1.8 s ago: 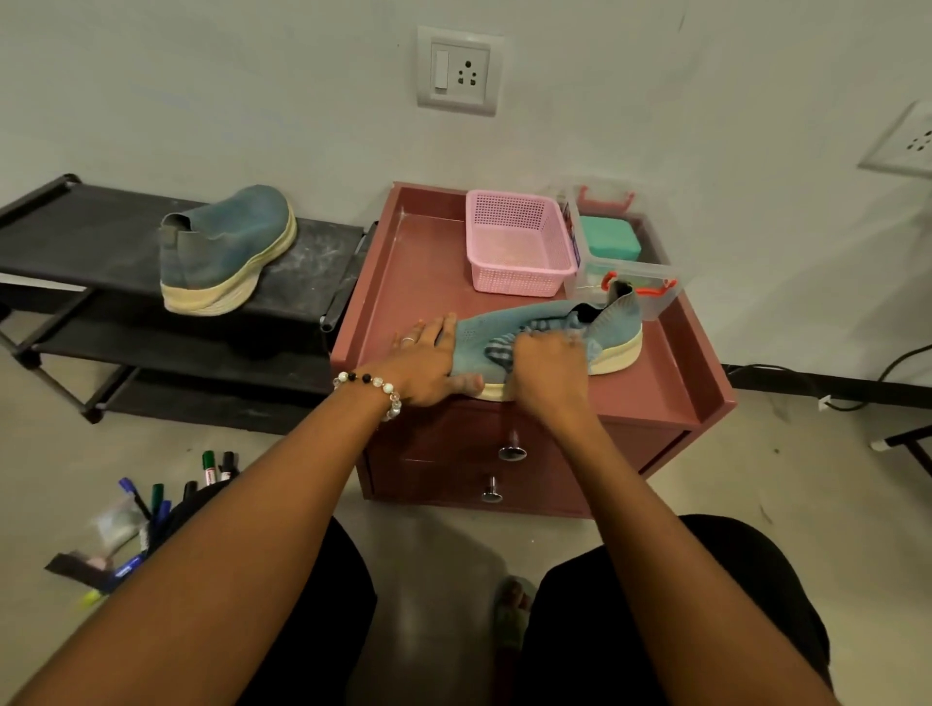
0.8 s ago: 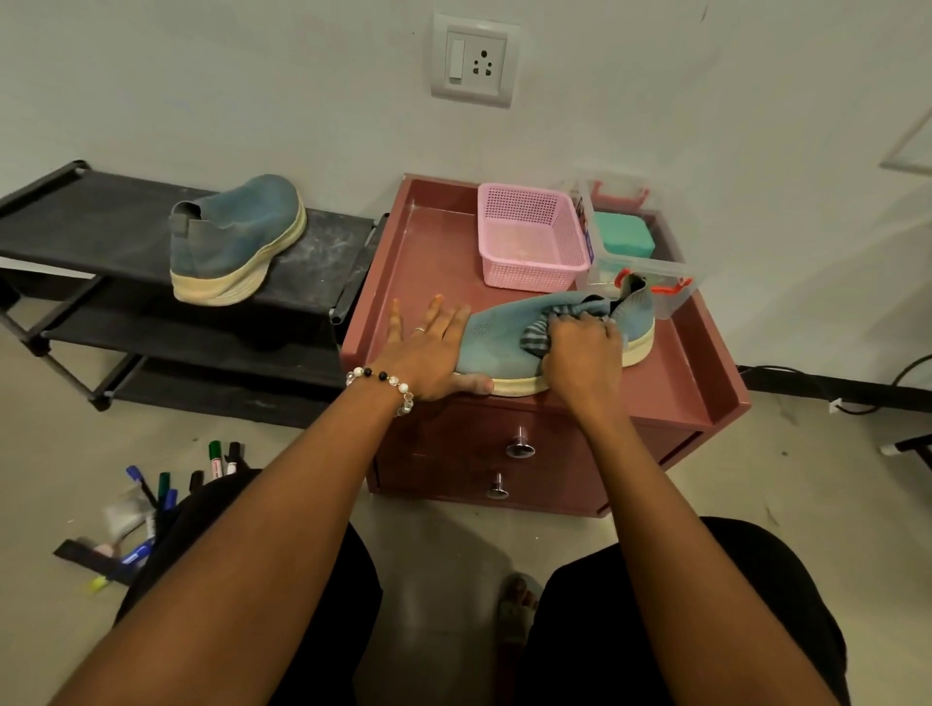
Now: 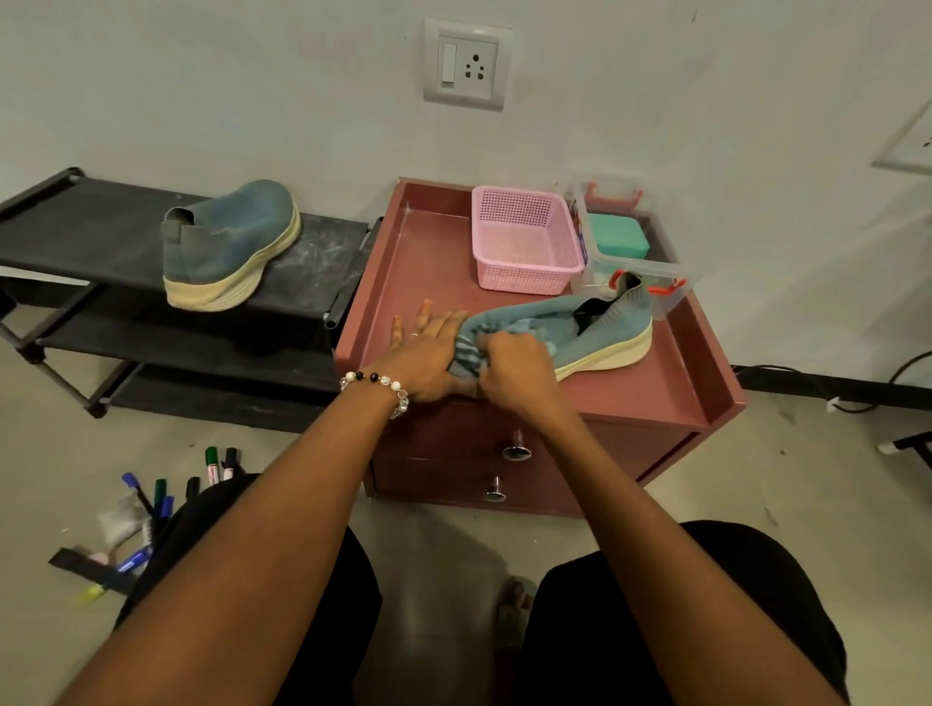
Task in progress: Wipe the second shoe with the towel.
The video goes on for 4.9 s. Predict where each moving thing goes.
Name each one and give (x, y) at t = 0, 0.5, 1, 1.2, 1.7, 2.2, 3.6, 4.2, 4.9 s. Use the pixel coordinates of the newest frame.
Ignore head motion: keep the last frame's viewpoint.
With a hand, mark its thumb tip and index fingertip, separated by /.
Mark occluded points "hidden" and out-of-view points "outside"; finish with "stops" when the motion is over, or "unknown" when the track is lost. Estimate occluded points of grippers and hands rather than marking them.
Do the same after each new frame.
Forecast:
blue striped towel: (488, 344) (549, 327) (483, 351) (545, 332) (479, 350) (528, 330) (495, 323) (565, 317) (529, 349)
left hand: (484, 389)/(464, 306) (488, 391)/(466, 308) (487, 394)/(461, 310) (486, 393)/(462, 313) (486, 395)/(461, 311) (487, 394)/(462, 310) (502, 287)/(498, 280) (483, 372)/(471, 317) (479, 393)/(446, 289)
right hand: (488, 361)/(489, 353) (550, 344)/(549, 339) (511, 365)/(475, 342) (558, 339)/(536, 326) (500, 367)/(471, 350) (521, 350)/(523, 336) (517, 344)/(533, 255) (561, 296)/(592, 290) (496, 361)/(471, 338)

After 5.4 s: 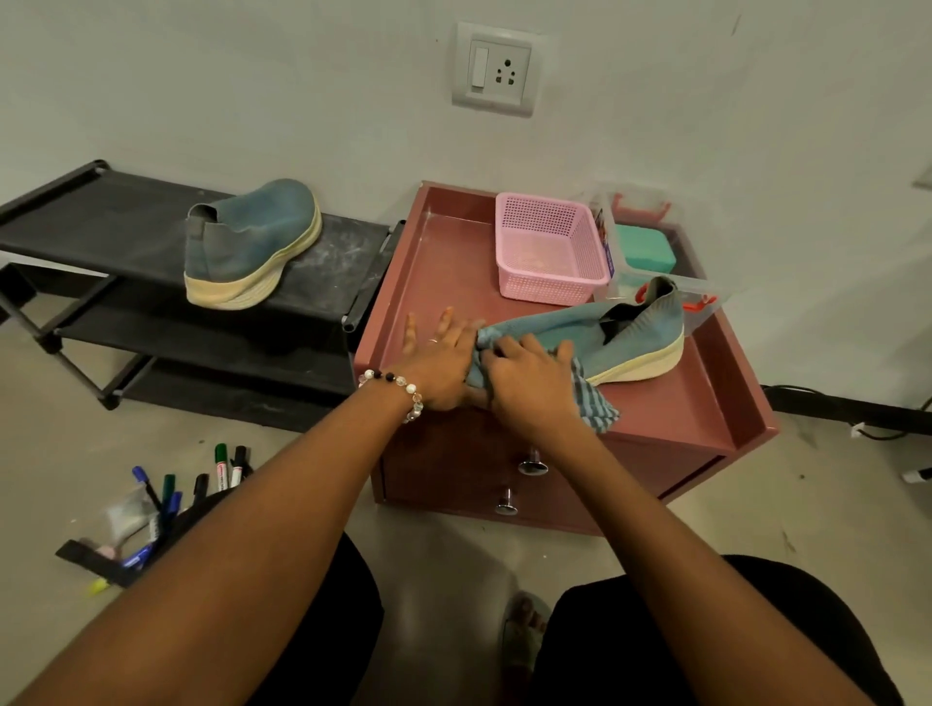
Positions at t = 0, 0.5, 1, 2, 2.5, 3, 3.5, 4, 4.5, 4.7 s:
blue striped towel: (561, 377) (575, 371) (620, 364) (590, 349) (577, 381) (537, 398) (544, 400) (583, 383) (576, 350) (639, 362)
right hand: (481, 377)/(486, 353) (515, 367)/(512, 350) (570, 347)/(560, 335) (575, 354)/(565, 341) (586, 392)/(549, 350) (540, 397)/(500, 363) (540, 387)/(522, 372) (539, 375)/(536, 358) (567, 349)/(538, 318) (612, 341)/(600, 332)

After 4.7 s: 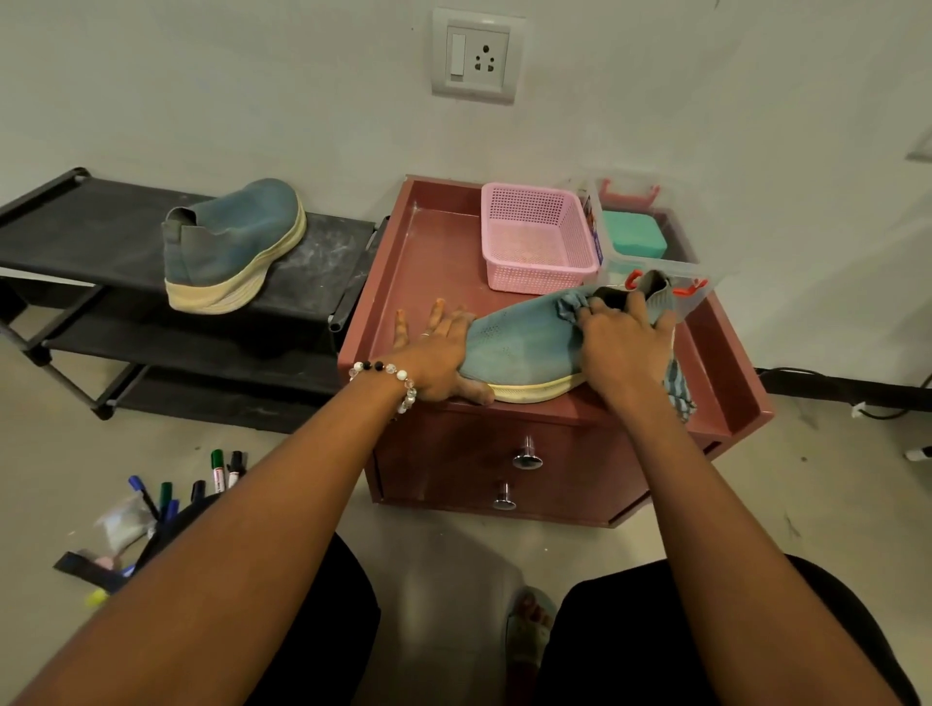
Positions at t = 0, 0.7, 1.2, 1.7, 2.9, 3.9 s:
blue slip-on shoe: (568, 339) (569, 336) (574, 330) (565, 338) (547, 336) (543, 329)
blue striped towel: (629, 349) (551, 347) (499, 360) (614, 356) (498, 377) (536, 387)
left hand: (494, 398)/(474, 311) (494, 399)/(469, 313) (489, 392)/(471, 312) (495, 396)/(465, 293) (466, 405)/(476, 331) (468, 383)/(453, 359)
right hand: (600, 329)/(589, 320) (543, 352)/(511, 331) (476, 370)/(483, 358) (614, 361)/(581, 340) (503, 420)/(471, 364) (523, 404)/(501, 339)

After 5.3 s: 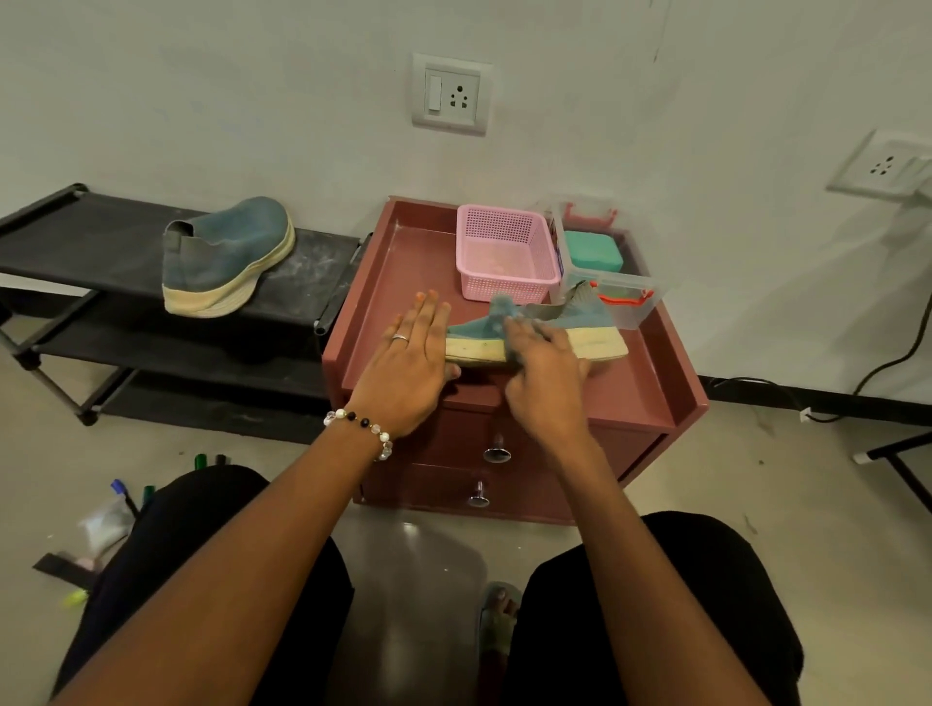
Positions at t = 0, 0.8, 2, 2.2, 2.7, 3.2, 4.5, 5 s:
blue slip-on shoe: (518, 329) (521, 328) (522, 328) (521, 329) (518, 327) (516, 327) (506, 361) (500, 358)
blue striped towel: (513, 329) (506, 332) (569, 318) (615, 330) (610, 322) (611, 321) (516, 428) (605, 353)
left hand: (456, 362)/(441, 300) (455, 352)/(433, 292) (453, 346)/(436, 297) (452, 349)/(437, 300) (450, 345)/(438, 296) (451, 344)/(440, 296) (487, 398)/(461, 326) (483, 392)/(455, 322)
right hand: (528, 372)/(509, 307) (537, 364)/(497, 323) (589, 360)/(569, 302) (605, 361)/(612, 326) (605, 350)/(612, 327) (604, 337)/(609, 334) (505, 396)/(490, 381) (607, 359)/(603, 310)

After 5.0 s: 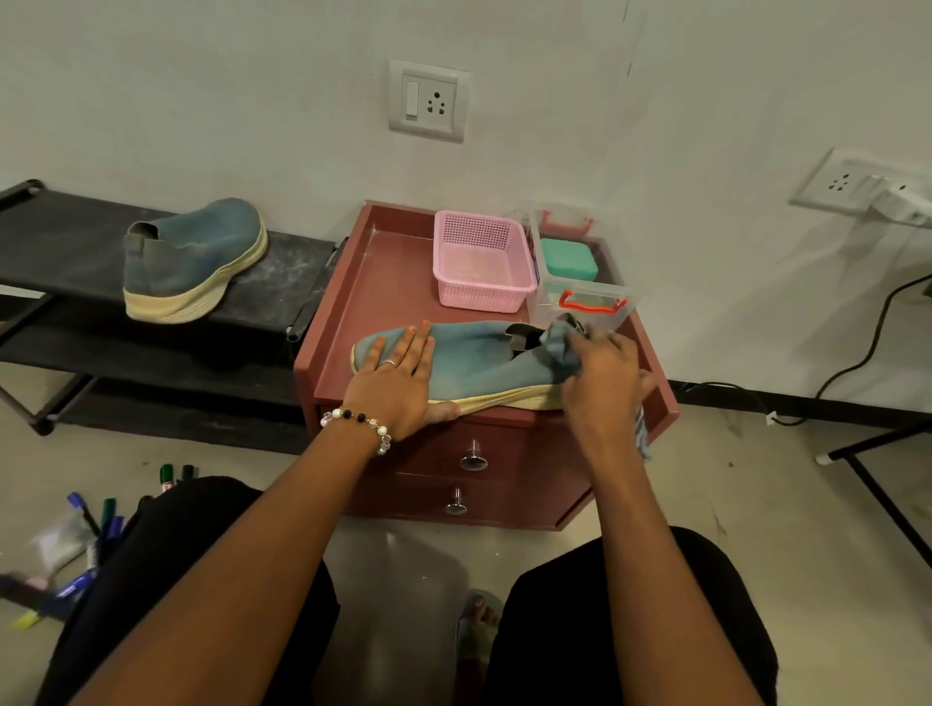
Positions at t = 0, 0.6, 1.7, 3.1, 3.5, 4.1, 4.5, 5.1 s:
blue slip-on shoe: (476, 365) (470, 362) (470, 360) (448, 348) stops
blue striped towel: (580, 361) (456, 438) (472, 424) (502, 359) (553, 351) (490, 378) (543, 382) (545, 351)
left hand: (458, 400)/(431, 329) (447, 396)/(425, 331) (458, 399)/(425, 331) (454, 389)/(458, 340) stops
right hand: (581, 367)/(578, 319) (456, 409)/(429, 384) (474, 395)/(455, 379) (508, 374)/(501, 363) (590, 329)/(585, 296) (491, 375)/(467, 355) (512, 364)/(505, 362) (559, 352)/(547, 339)

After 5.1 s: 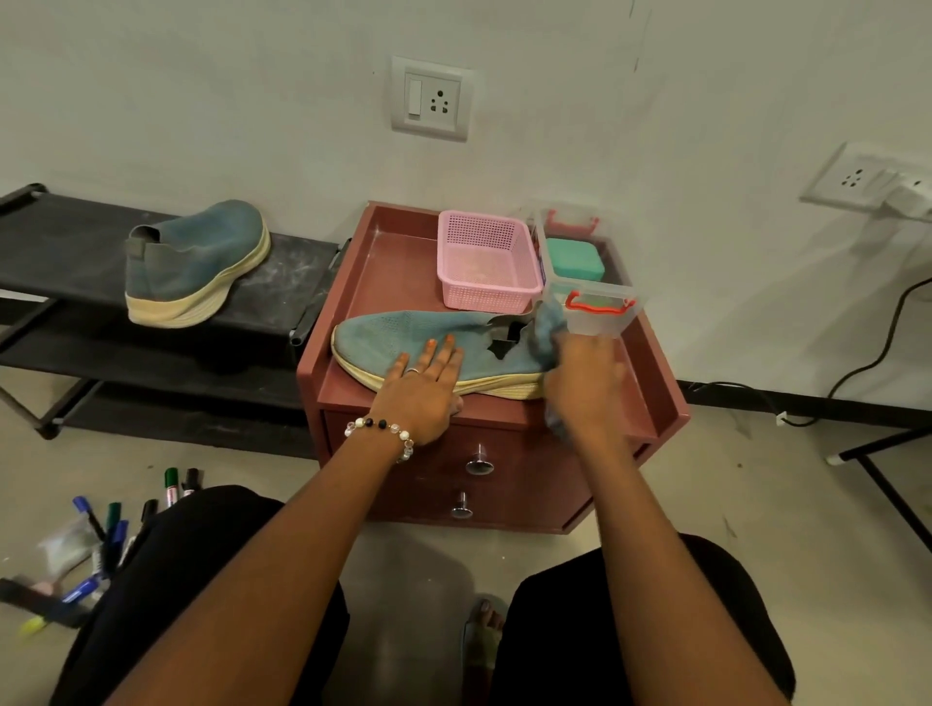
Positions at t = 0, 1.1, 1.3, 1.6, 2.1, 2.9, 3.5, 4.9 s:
blue striped towel: (552, 354) (519, 398) (571, 385) (575, 383) (600, 426) (544, 432) (472, 367) (500, 441)
left hand: (457, 393)/(457, 341) (465, 379)/(463, 349) (471, 368)/(468, 350) (471, 380)/(468, 367) (450, 370)/(465, 374) (481, 337)/(432, 345) (454, 390)/(442, 383) (458, 381)/(442, 363)
right hand: (566, 356)/(554, 342) (530, 363)/(501, 343) (594, 337)/(586, 320) (602, 341)/(593, 318) (603, 360)/(598, 366) (549, 376)/(531, 377) (486, 415)/(475, 375) (508, 448)/(535, 411)

